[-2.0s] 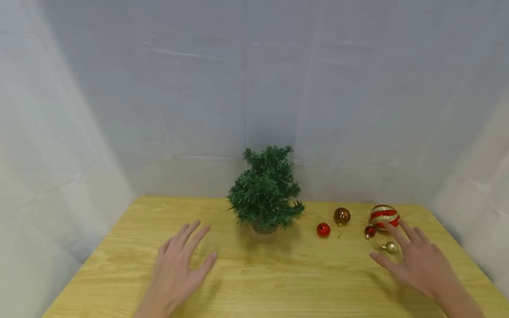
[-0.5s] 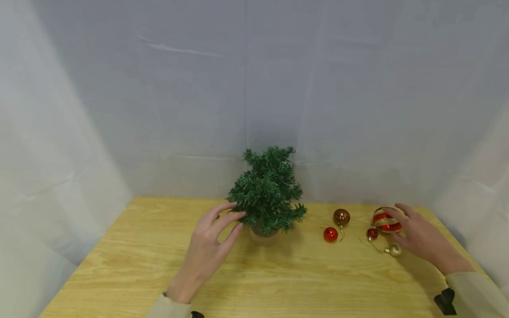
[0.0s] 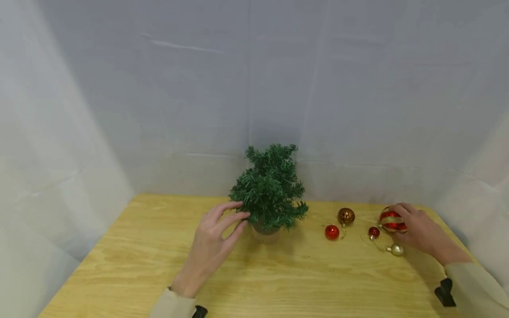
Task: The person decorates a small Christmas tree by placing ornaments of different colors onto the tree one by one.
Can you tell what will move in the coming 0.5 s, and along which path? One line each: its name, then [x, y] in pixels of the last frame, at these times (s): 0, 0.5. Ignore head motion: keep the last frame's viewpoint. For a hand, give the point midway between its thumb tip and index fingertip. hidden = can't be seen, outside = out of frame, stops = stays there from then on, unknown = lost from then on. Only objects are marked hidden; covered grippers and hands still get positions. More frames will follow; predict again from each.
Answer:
left hand: [241, 218] [243, 204]

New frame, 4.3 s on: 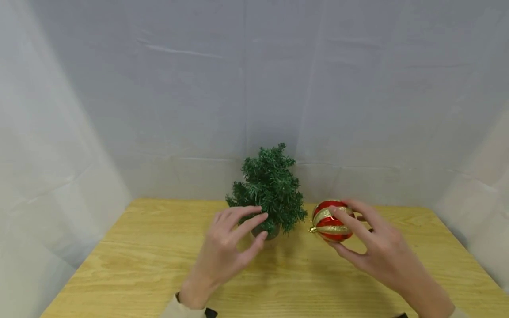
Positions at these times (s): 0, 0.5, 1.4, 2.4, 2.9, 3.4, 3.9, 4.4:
large red and gold striped ornament: [333, 222] [319, 223] [313, 224] [322, 235] [318, 234] [318, 235] [306, 251] [299, 255]
left hand: [261, 223] [278, 228] [277, 233] [278, 232] [280, 233] [278, 233] [280, 235] [280, 227]
right hand: [321, 224] [308, 228] [302, 230] [293, 235] [288, 242] [287, 242] [292, 234] [292, 227]

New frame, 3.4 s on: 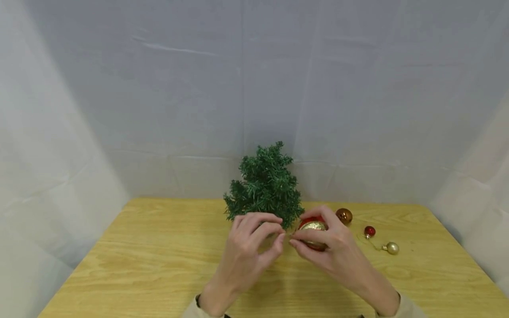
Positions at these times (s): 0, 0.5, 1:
large red and gold striped ornament: [315, 232] [303, 249] [297, 253]
right hand: [284, 240] [290, 231] [290, 225]

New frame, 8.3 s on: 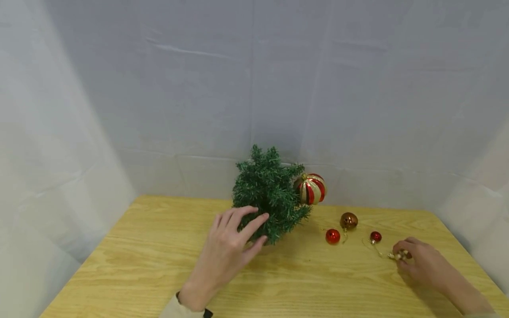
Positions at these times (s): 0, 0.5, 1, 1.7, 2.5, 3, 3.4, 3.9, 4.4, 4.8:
small gold ball ornament: [402, 256] [397, 253] [377, 247] [364, 244] [343, 237] [327, 239] [320, 241] [316, 243] [317, 244] [329, 245]
left hand: [261, 226] [260, 226] [260, 226] [260, 226] [274, 237] [283, 246] [290, 252] [298, 250] [295, 248] [288, 243]
right hand: [383, 256] [374, 251] [363, 250] [349, 248] [330, 243] [316, 246] [310, 250] [306, 252] [307, 253] [312, 251]

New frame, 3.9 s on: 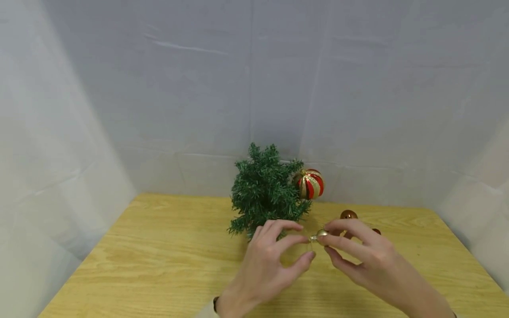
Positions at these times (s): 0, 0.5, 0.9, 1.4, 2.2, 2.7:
small gold ball ornament: [323, 237] [322, 238] [335, 239] [334, 249] [298, 241] [287, 232]
left hand: [304, 246] [300, 244] [294, 239] [293, 241] [287, 231] [274, 219]
right hand: [314, 247] [315, 248] [319, 245] [310, 244] [303, 236] [293, 223]

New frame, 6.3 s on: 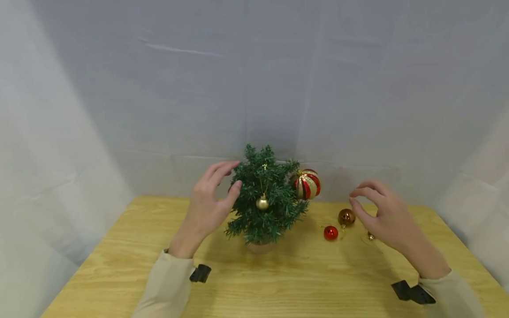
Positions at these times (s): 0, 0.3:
right hand: [341, 200] [347, 209]

